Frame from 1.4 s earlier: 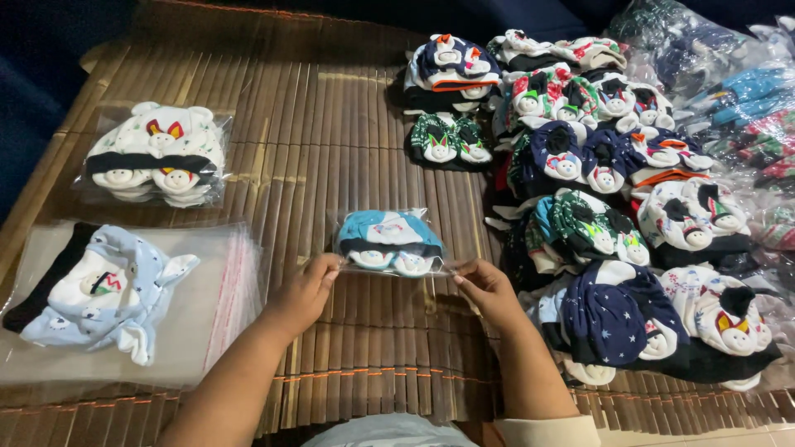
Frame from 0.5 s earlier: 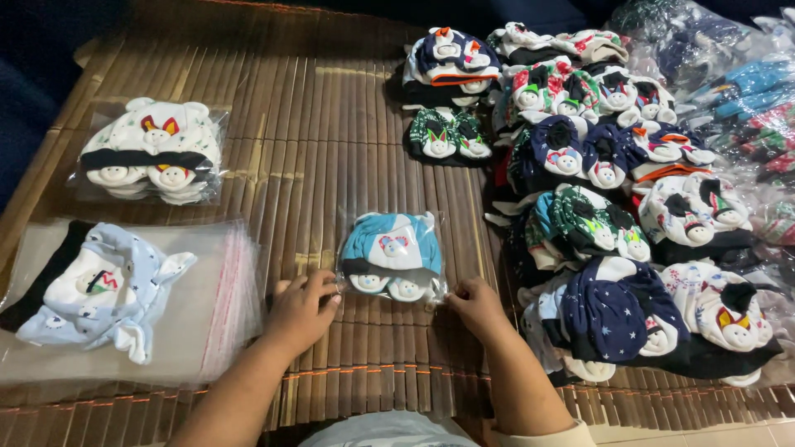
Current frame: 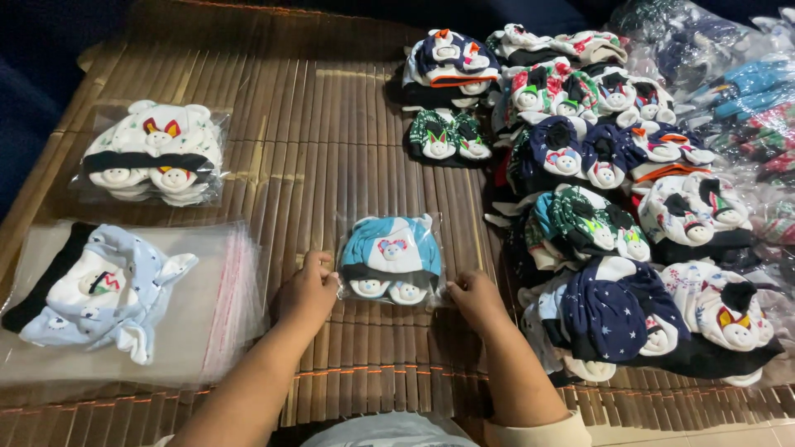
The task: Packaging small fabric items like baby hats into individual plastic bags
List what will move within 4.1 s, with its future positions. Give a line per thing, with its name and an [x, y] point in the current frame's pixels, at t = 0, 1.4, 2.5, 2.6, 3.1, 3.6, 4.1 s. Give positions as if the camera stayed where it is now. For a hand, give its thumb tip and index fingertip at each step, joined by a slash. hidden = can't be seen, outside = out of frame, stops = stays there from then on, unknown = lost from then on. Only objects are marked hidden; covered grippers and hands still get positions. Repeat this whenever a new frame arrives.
left hand: [334, 277]/[326, 264] [388, 247]/[394, 212] [389, 249]/[393, 220] [389, 249]/[392, 221] [388, 250]/[389, 222] [383, 244]/[380, 212] [388, 248]/[379, 216]
right hand: [449, 285]/[456, 288] [398, 245]/[406, 222] [395, 248]/[400, 224] [396, 248]/[399, 225] [394, 247]/[399, 228] [402, 243]/[412, 219] [400, 250]/[410, 220]

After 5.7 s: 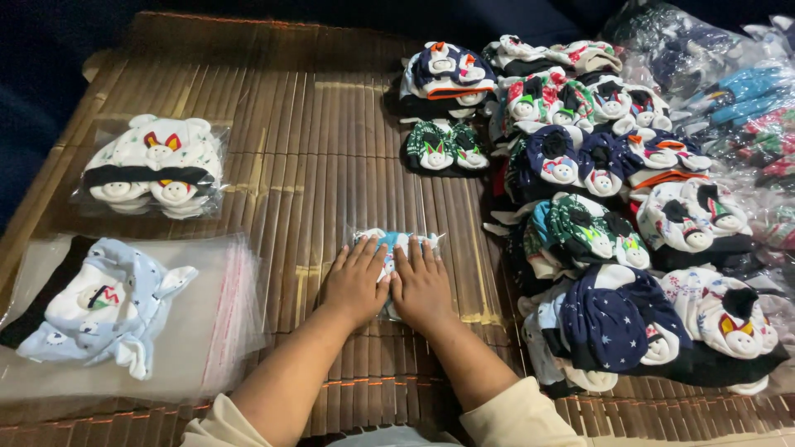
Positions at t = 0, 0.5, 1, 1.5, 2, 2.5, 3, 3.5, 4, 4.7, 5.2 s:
bagged turquoise baby hat set: [391, 272] [390, 272] [385, 286] [385, 289] [376, 299] [299, 228] [172, 149] [175, 167] [178, 165] [168, 165] [165, 161]
left hand: [386, 279]/[385, 245] [379, 268]/[373, 233] [333, 292]/[311, 297] [344, 278]/[337, 279] [344, 292]/[348, 287] [258, 223]/[259, 201] [108, 141]/[111, 122] [131, 152]/[113, 130] [194, 164]/[171, 138] [207, 216]/[193, 157] [205, 213]/[190, 152]
right hand: [394, 276]/[398, 246] [390, 285]/[406, 241] [386, 344]/[375, 293] [391, 338]/[383, 294] [382, 358]/[370, 314] [376, 332]/[376, 288] [374, 342]/[376, 300] stops

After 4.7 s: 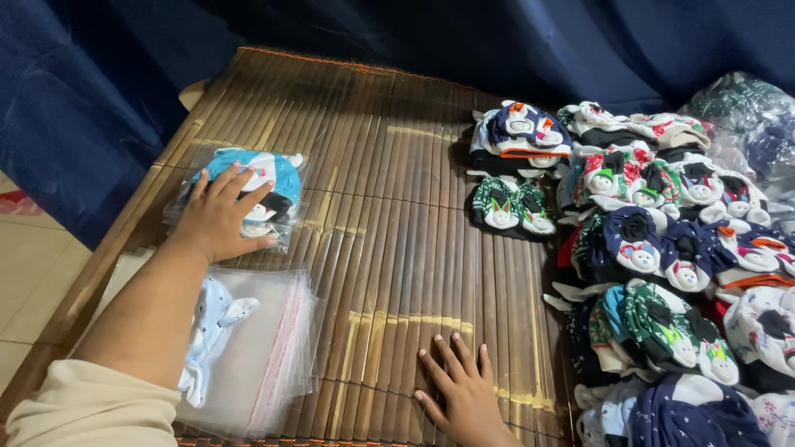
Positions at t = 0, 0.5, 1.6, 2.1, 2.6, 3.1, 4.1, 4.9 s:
green patterned baby hat: [511, 210] [511, 210] [511, 210] [509, 199] [475, 248] [456, 287] [456, 297] [456, 297]
green patterned baby bootie: [497, 204] [497, 204] [497, 204] [494, 192] [459, 244] [444, 288] [396, 277] [401, 284]
green patterned baby bootie: [534, 209] [534, 209] [534, 209] [534, 197] [504, 251] [486, 287] [526, 305] [534, 302]
left hand: [272, 241]/[268, 183] [271, 239]/[267, 180] [428, 293]/[416, 256] [432, 292]/[416, 256] [425, 282]/[417, 250] [454, 337]/[458, 279] [393, 289]/[383, 255] [398, 315]/[402, 274]
right hand: [416, 394]/[424, 350] [417, 393]/[424, 349] [503, 242]/[508, 204] [508, 218]/[498, 200] [469, 273]/[461, 246] [457, 337]/[460, 286] [542, 311]/[540, 289] [505, 335]/[507, 295]

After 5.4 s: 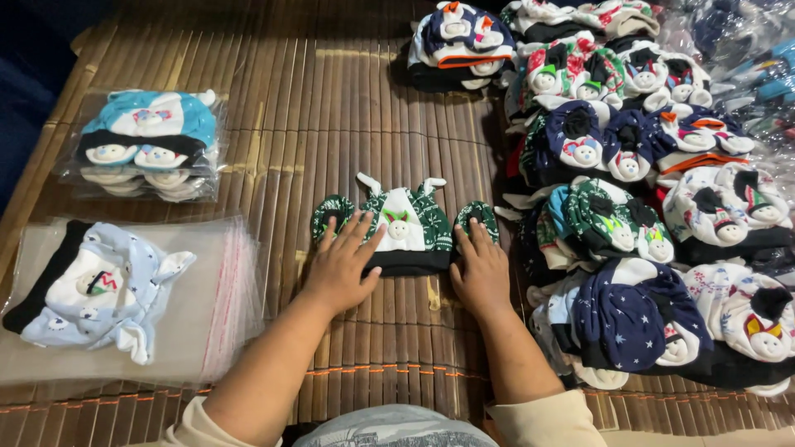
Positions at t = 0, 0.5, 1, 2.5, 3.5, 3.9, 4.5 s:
green patterned baby bootie: [330, 220] [330, 220] [330, 220] [330, 220] [330, 220] [332, 219] [346, 211]
green patterned baby bootie: [477, 223] [483, 245] [441, 254] [432, 266] [434, 271] stops
left hand: [378, 269]/[385, 225] [393, 258]/[405, 233] [393, 246]/[401, 228] [392, 250]/[401, 236] [390, 254]/[394, 243] [390, 253]/[386, 230] [373, 260]/[374, 255]
right hand: [455, 266]/[457, 226] [493, 243]/[488, 228] [441, 276]/[439, 247] [432, 276]/[444, 256] [392, 249]/[395, 224] [327, 257]/[328, 228] [354, 215]/[350, 208]

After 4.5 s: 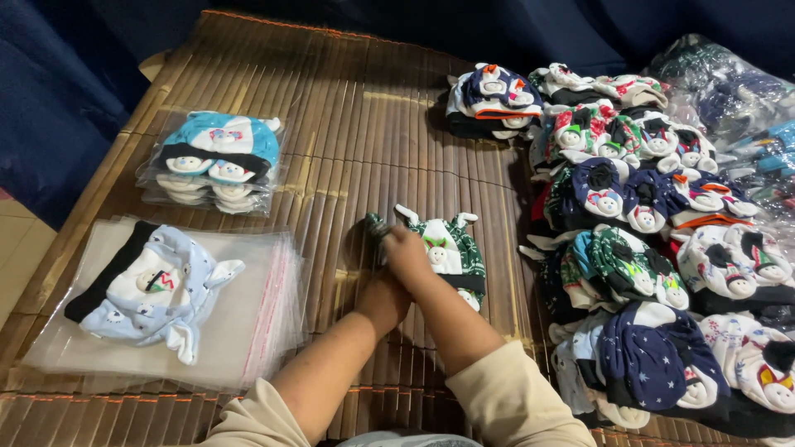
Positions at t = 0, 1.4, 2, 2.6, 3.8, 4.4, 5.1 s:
green patterned baby bootie: [380, 235] [432, 285] [418, 296] [413, 308] stops
left hand: [401, 285]/[401, 279] [428, 260]/[426, 255] [403, 282]/[410, 275] [397, 286]/[399, 273] [394, 296]/[405, 281] [427, 270]/[424, 249] [428, 274]/[416, 236]
right hand: [384, 239]/[380, 231] [421, 304]/[416, 284] [416, 319]/[417, 286] [476, 299]/[472, 283] [484, 307]/[480, 300] [465, 281]/[463, 267] [439, 278]/[452, 247]

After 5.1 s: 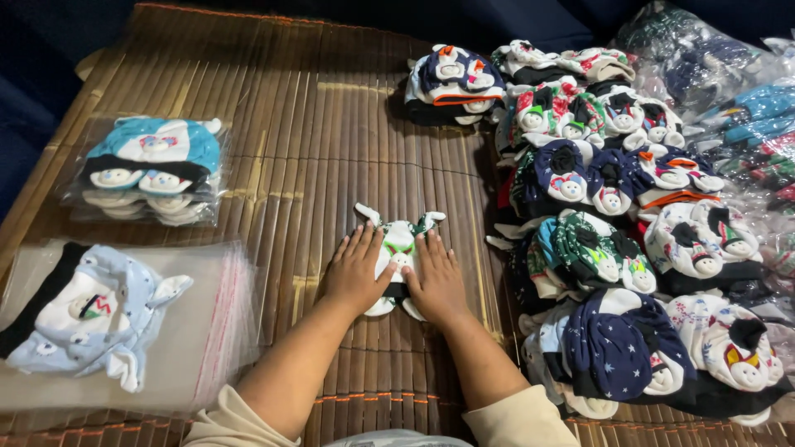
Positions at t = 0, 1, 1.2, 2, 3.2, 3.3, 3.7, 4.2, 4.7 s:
green patterned baby hat: [397, 258] [397, 258] [397, 258] [397, 258] [397, 258] [397, 258] [443, 267] [450, 272] [436, 263]
green patterned baby bootie: [379, 305] [379, 305] [379, 305] [379, 305] [379, 305] [379, 305] [434, 316] [462, 322] hidden
green patterned baby bootie: [415, 308] [415, 308] [415, 308] [415, 308] [415, 308] [415, 308] [479, 306] hidden hidden
clear plastic bag: hidden [119, 325] [119, 325] [137, 324] [297, 305] [298, 307] [311, 307] [333, 294] [330, 289]
left hand: [394, 266]/[380, 229] [191, 327]/[179, 297] [189, 328]/[179, 295] [190, 323]/[173, 292] [340, 299]/[334, 265] [349, 299]/[340, 262] [372, 309]/[362, 275] [411, 330]/[419, 290] [403, 335]/[397, 294]
right hand: [406, 270]/[418, 238] [295, 305]/[292, 268] [227, 336]/[210, 296] [274, 289]/[261, 297] [422, 275]/[450, 272] [423, 277]/[447, 272] [474, 274]/[489, 258] [477, 275]/[493, 252] [412, 313]/[418, 281]

